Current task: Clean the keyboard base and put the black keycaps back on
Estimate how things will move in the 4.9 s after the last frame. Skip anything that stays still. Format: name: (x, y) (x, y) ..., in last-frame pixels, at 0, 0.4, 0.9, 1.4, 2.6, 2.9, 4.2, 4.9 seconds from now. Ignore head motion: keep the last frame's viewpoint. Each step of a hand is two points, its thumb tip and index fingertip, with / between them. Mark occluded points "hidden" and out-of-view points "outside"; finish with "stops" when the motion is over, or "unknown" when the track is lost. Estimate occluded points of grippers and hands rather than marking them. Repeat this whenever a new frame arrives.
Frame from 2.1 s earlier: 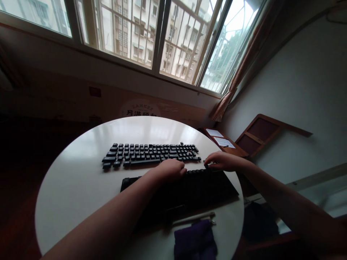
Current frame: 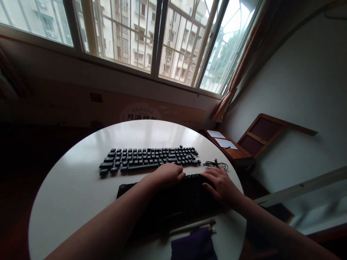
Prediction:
black keycap: (181, 147) (181, 147) (181, 147) (181, 143) (207, 172) (208, 173) hidden hidden
right hand: (205, 184)/(200, 175) (191, 149)/(190, 151) (179, 145)/(181, 143) (181, 144)/(181, 143) (208, 171)/(208, 173) (208, 171)/(209, 172) (207, 183)/(202, 175) (209, 166)/(203, 159)

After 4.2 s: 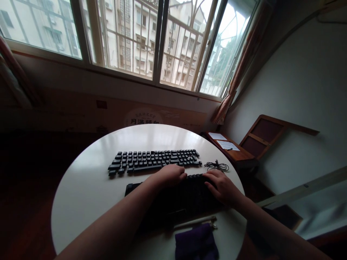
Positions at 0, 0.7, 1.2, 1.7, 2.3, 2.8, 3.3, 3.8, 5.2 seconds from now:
right hand: (208, 182)/(203, 175) (209, 166)/(203, 159) (181, 161)/(173, 160) (180, 180)/(172, 176) (194, 160)/(186, 156) (192, 158)/(184, 156) (191, 157)/(185, 154) (191, 156)/(185, 153) (187, 164)/(179, 162)

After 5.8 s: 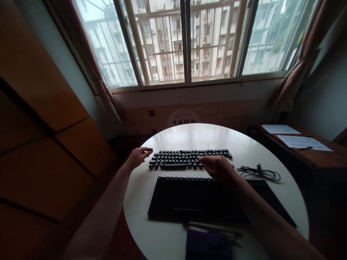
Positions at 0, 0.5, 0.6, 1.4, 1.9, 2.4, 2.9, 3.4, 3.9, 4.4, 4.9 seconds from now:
black keycap: (147, 152) (160, 179) stops
left hand: (151, 153)/(151, 151) (154, 186)/(159, 182) (155, 186)/(160, 182) (152, 189)/(160, 179) (144, 192)/(156, 173) (145, 188)/(151, 173) (159, 172)/(162, 177) (159, 174)/(159, 179) (149, 167)/(152, 170) (159, 148)/(157, 151) (159, 149)/(158, 148)

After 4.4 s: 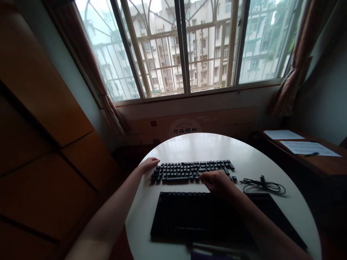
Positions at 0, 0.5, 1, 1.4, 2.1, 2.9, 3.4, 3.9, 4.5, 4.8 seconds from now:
black keycap: hidden hidden hidden hidden (148, 165) (164, 197) stops

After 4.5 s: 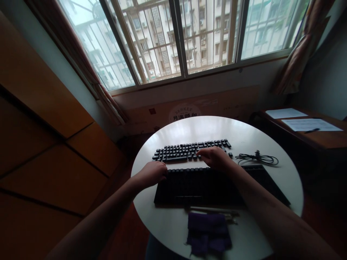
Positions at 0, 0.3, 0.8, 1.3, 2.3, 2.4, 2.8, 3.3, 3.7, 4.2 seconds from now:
left hand: (164, 178)/(166, 179) (163, 179)/(166, 179) (156, 174)/(162, 172) (158, 182)/(166, 181) (162, 142)/(163, 141) (164, 142)/(165, 141) (166, 145)/(165, 144) (166, 146)/(164, 146) (167, 146)/(165, 146) (165, 143)/(164, 143)

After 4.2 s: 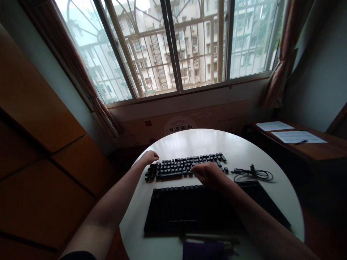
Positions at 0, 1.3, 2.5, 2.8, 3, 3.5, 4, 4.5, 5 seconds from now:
black keycap: (156, 158) (161, 196) (161, 196) (159, 198) hidden hidden hidden hidden hidden
left hand: (160, 158)/(159, 157) (163, 199)/(166, 195) (160, 193)/(161, 196) (151, 184)/(155, 182) (159, 188)/(162, 184) (162, 193)/(164, 187) (160, 190)/(163, 190) stops
right hand: (197, 173)/(190, 173) (197, 178)/(190, 178) (197, 178)/(191, 178) (197, 177)/(192, 178) (196, 177)/(190, 177) (176, 163)/(170, 163) (164, 160)/(161, 160) (164, 162)/(161, 163) (163, 159)/(160, 159)

